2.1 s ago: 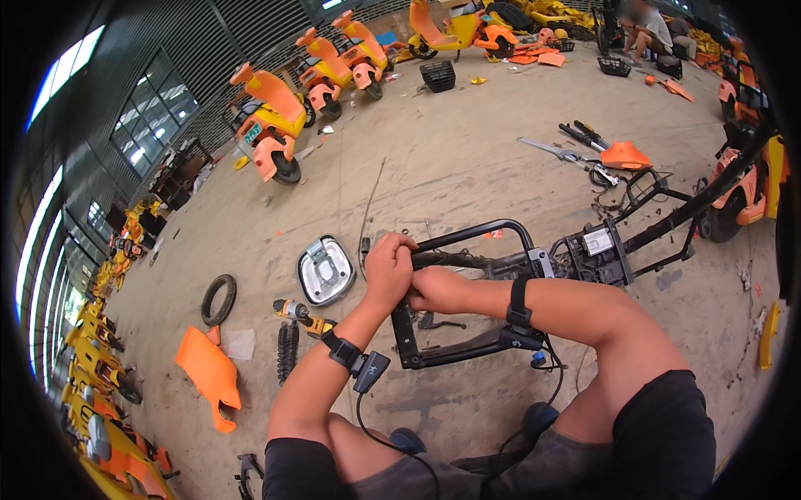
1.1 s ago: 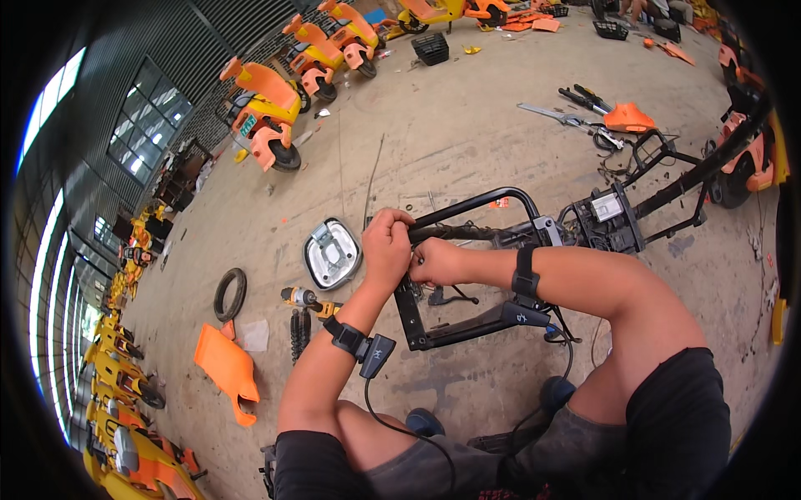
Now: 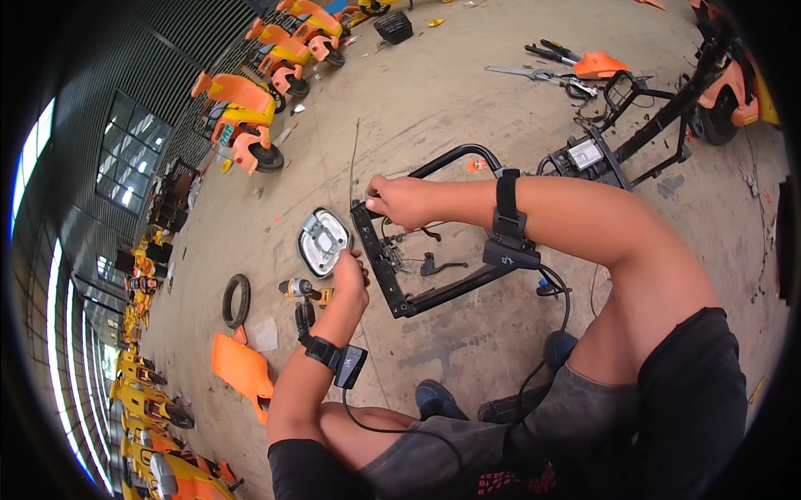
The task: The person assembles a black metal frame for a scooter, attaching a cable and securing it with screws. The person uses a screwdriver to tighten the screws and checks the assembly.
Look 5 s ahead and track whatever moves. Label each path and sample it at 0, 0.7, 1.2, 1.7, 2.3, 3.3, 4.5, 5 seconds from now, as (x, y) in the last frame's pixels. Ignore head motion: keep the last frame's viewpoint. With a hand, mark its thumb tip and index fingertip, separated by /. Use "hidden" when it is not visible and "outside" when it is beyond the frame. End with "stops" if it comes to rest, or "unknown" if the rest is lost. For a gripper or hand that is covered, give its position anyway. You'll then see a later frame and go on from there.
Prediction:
left hand: (350, 249)/(359, 253) (356, 240)/(380, 237) stops
right hand: (371, 204)/(378, 195) (377, 204)/(397, 204) (381, 186)/(400, 203) (367, 187)/(377, 206) (372, 250)/(379, 239) (361, 204)/(380, 213) (352, 171)/(363, 194) (339, 189)/(351, 198)

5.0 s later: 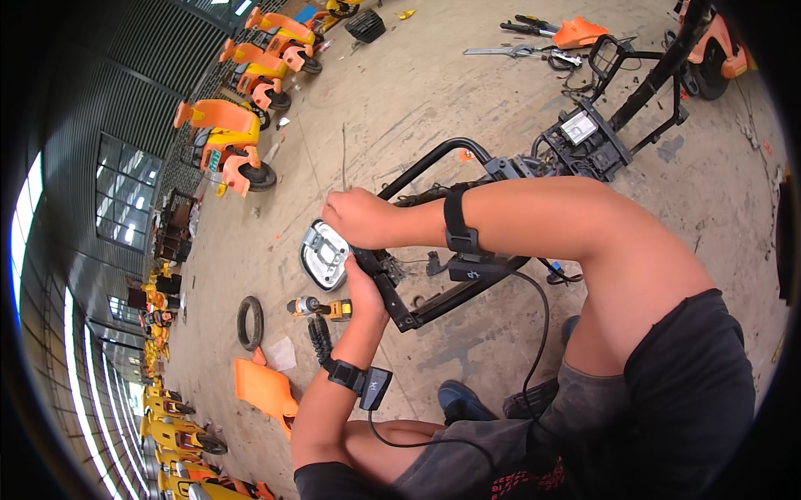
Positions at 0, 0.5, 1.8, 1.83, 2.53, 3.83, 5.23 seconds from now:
small metal socket wrench: hidden (405, 304) (414, 301) (413, 301) hidden hidden (367, 214)
right hand: (323, 209)/(339, 215) (384, 293)/(382, 284) (430, 304)/(424, 295) (425, 301)/(420, 291) (333, 210)/(349, 218) (333, 238)/(338, 237) (346, 220)/(360, 222)

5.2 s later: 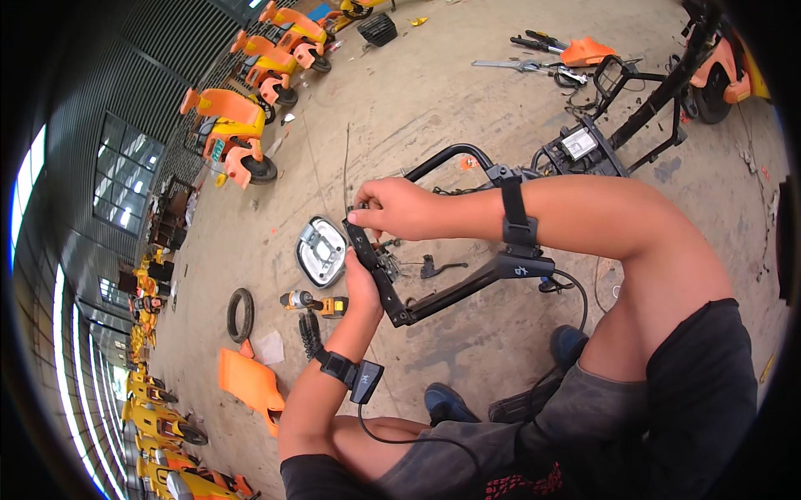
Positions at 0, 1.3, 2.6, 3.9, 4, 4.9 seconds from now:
small metal socket wrench: (370, 210) hidden (411, 263) (405, 257) (404, 253) hidden
left hand: (350, 248)/(377, 244) (348, 250)/(373, 243) (355, 257)/(378, 259) (362, 242)/(393, 249) (363, 243)/(391, 251) (361, 247)/(375, 243)
right hand: (350, 214)/(362, 218) (336, 198)/(345, 208) (413, 275)/(410, 270) (417, 272)/(419, 267) (412, 263)/(417, 261) (345, 199)/(353, 210)

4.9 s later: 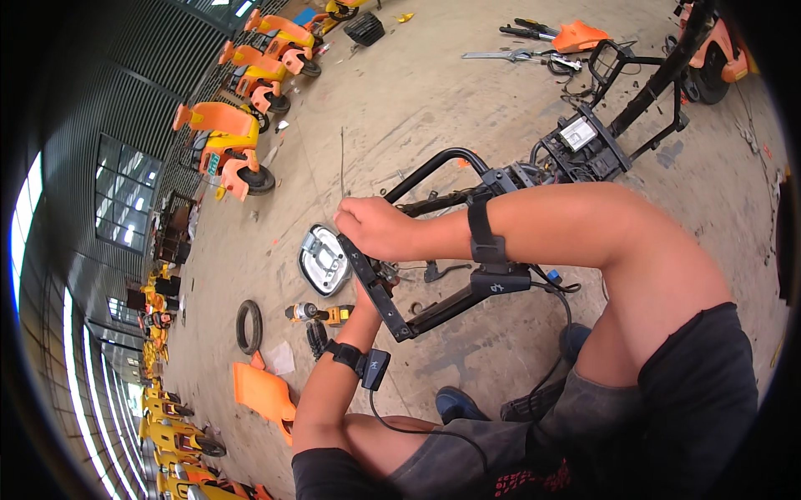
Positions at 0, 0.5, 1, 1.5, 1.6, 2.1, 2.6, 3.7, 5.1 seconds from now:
small metal socket wrench: hidden hidden hidden (401, 292) (402, 293) (401, 298) (371, 249) (350, 215) (375, 215)
left hand: (362, 256)/(376, 252) (363, 255)/(382, 254) (366, 252)/(386, 254) (364, 255)/(383, 257) (364, 255)/(384, 257) (364, 254)/(384, 254) (372, 245)/(392, 244) (368, 255)/(385, 252) (373, 250)/(391, 245)
right hand: (338, 215)/(348, 225) (329, 208)/(340, 218) (382, 303)/(380, 295) (429, 328)/(420, 317) (430, 329)/(422, 318) (406, 301)/(418, 298) (371, 238)/(366, 257) (341, 227)/(360, 235) (369, 234)/(387, 238)

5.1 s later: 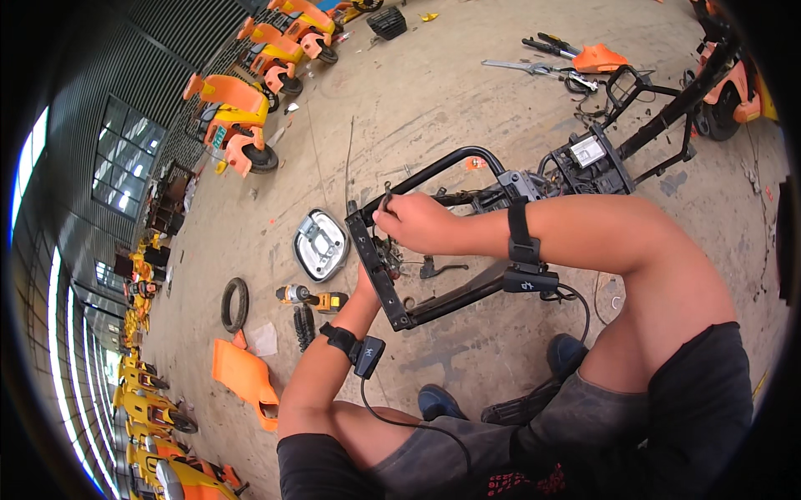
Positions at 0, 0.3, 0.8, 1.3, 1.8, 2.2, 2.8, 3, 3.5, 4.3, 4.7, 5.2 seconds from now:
small metal socket wrench: (384, 203) (367, 193) (355, 215) (416, 289) (396, 221) (381, 218) (369, 202) (365, 195) (374, 250) (406, 292) (391, 253) (366, 196)
left hand: (374, 239)/(393, 237) (371, 242)/(388, 243) (371, 244)/(388, 245) (376, 241)/(398, 236) (386, 234)/(403, 233) (376, 241)/(388, 241) (377, 240)/(387, 241) (372, 242)/(382, 243) (386, 254)/(398, 259) (392, 247)/(405, 249) (383, 242)/(397, 238) (377, 242)/(390, 245)
right hand: (377, 220)/(393, 227) (360, 206)/(378, 215) (354, 231)/(366, 228) (427, 289)/(416, 283) (385, 227)/(404, 239) (367, 228)/(383, 235) (360, 213)/(377, 230) (354, 204)/(370, 223) (365, 261)/(372, 255) (422, 299)/(413, 296) (393, 257)/(402, 255) (361, 209)/(379, 222)

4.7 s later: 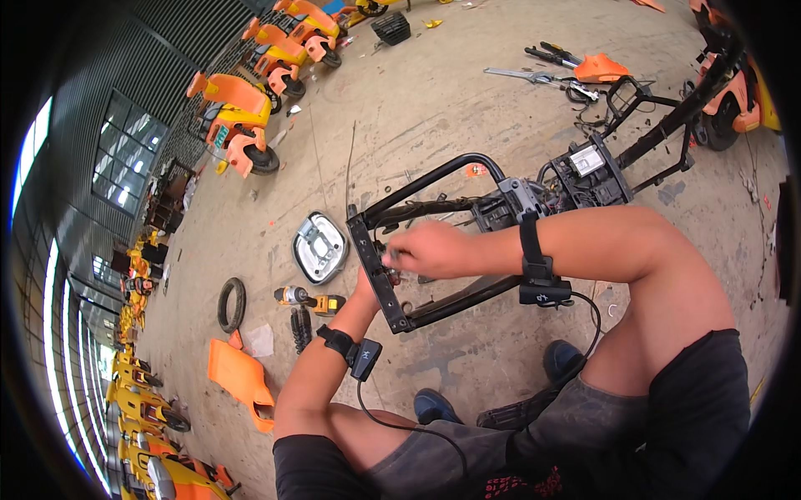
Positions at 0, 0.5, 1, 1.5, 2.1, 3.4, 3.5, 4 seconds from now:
small metal socket wrench: (392, 256) (368, 199) (364, 228) (408, 295) (391, 221) (412, 292) stops
right hand: (394, 260)/(402, 258) (364, 211)/(381, 225) (360, 239)/(372, 231) (419, 299)/(408, 288) (382, 236)/(391, 237) (419, 295)/(408, 290) (420, 295)/(410, 290) (414, 282)/(405, 275)

